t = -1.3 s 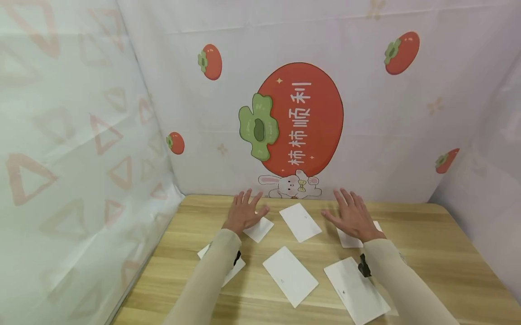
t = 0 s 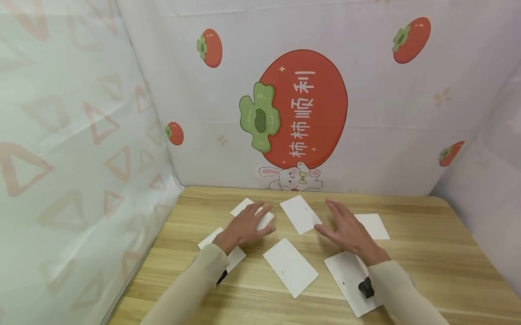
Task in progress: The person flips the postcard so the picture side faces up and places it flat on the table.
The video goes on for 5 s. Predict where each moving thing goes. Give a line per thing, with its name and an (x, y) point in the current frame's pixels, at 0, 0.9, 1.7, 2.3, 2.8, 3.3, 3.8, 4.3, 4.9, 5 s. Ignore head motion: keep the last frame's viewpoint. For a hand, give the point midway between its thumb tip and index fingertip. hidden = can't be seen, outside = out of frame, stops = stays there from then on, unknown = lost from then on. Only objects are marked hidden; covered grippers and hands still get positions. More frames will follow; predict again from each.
blue postcard with white back: (291, 267) (291, 267) (291, 267) (291, 267) (290, 266) (290, 266) (291, 269) (292, 266) (291, 257) (291, 257)
left hand: (273, 218) (275, 242) (279, 259) (279, 261) (279, 261) (277, 261) (277, 263) (274, 260) (271, 251) (270, 250)
right hand: (323, 213) (314, 236) (302, 263) (300, 272) (299, 272) (299, 276) (303, 282) (310, 279) (317, 270) (317, 269)

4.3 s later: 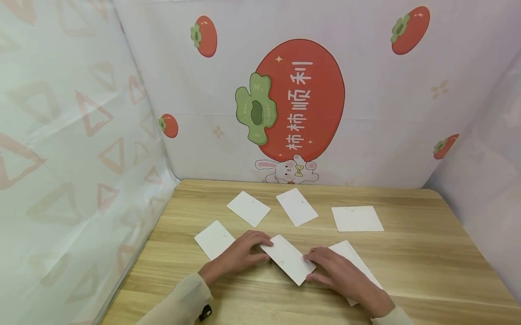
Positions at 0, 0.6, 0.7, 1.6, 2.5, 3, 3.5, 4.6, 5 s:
blue postcard with white back: (288, 259) (287, 251) (287, 250) (289, 245) (287, 250) (286, 253) (284, 256) (288, 251) (288, 251)
left hand: (271, 254) (267, 245) (266, 243) (265, 241) (264, 245) (264, 250) (261, 251) (284, 250) (297, 249)
right hand: (307, 271) (313, 262) (313, 261) (314, 244) (305, 251) (304, 252) (303, 254) (321, 261) (331, 264)

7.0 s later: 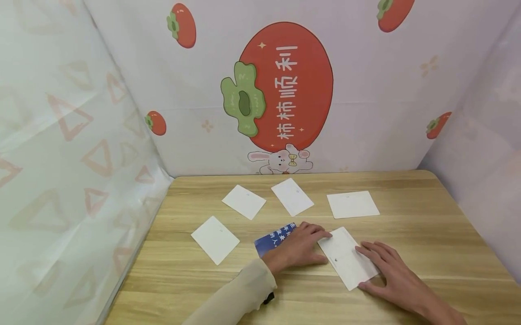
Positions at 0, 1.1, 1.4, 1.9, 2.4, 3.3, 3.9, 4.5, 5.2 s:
green postcard with four lines of text and white back: (348, 258) (351, 258) (351, 259) (352, 256) (349, 252) (355, 248) (355, 244) (351, 247) (350, 248)
left hand: (331, 249) (332, 249) (329, 245) (328, 244) (329, 240) (329, 236) (331, 235) (331, 236) (327, 240)
right hand: (359, 269) (363, 271) (365, 271) (371, 265) (375, 262) (383, 253) (383, 243) (378, 243) (370, 253)

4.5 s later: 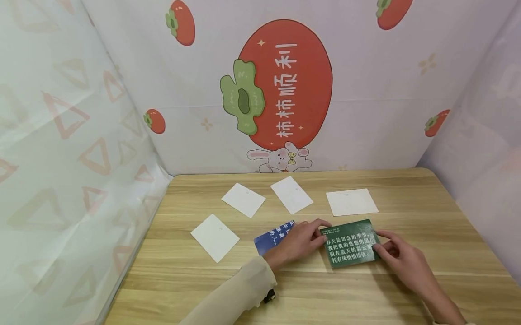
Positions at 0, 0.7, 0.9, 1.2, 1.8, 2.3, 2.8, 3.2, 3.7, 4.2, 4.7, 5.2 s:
left hand: (330, 233) (326, 238) (327, 239) (327, 239) (327, 232) (324, 217) (330, 213) (334, 210) stops
right hand: (377, 241) (369, 250) (369, 251) (369, 250) (369, 240) (367, 224) (367, 216) (366, 213) (365, 207) stops

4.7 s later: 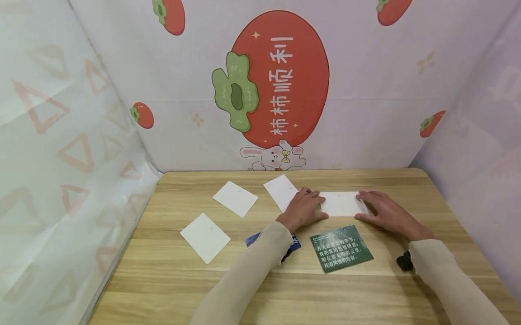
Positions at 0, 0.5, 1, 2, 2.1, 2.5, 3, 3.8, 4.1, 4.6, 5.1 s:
left hand: (328, 209) (328, 209) (328, 209) (325, 202) (325, 202) (325, 199) (325, 195) (327, 199) (327, 203) (328, 206) (318, 205)
right hand: (357, 207) (359, 206) (361, 209) (367, 209) (369, 209) (373, 210) (372, 202) (366, 205) (364, 208) (362, 211) (355, 210)

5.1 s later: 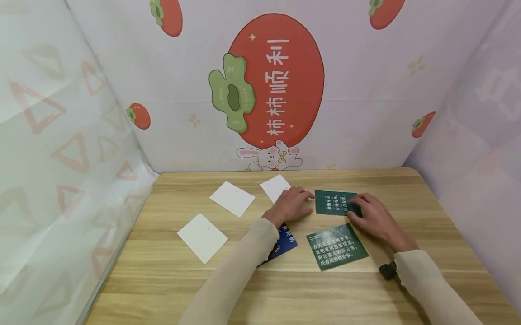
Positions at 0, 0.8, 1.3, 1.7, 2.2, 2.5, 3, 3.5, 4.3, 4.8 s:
left hand: (314, 204) (280, 193) (270, 191) stops
right hand: (350, 209) (318, 200) (305, 198) (297, 197) (293, 197) stops

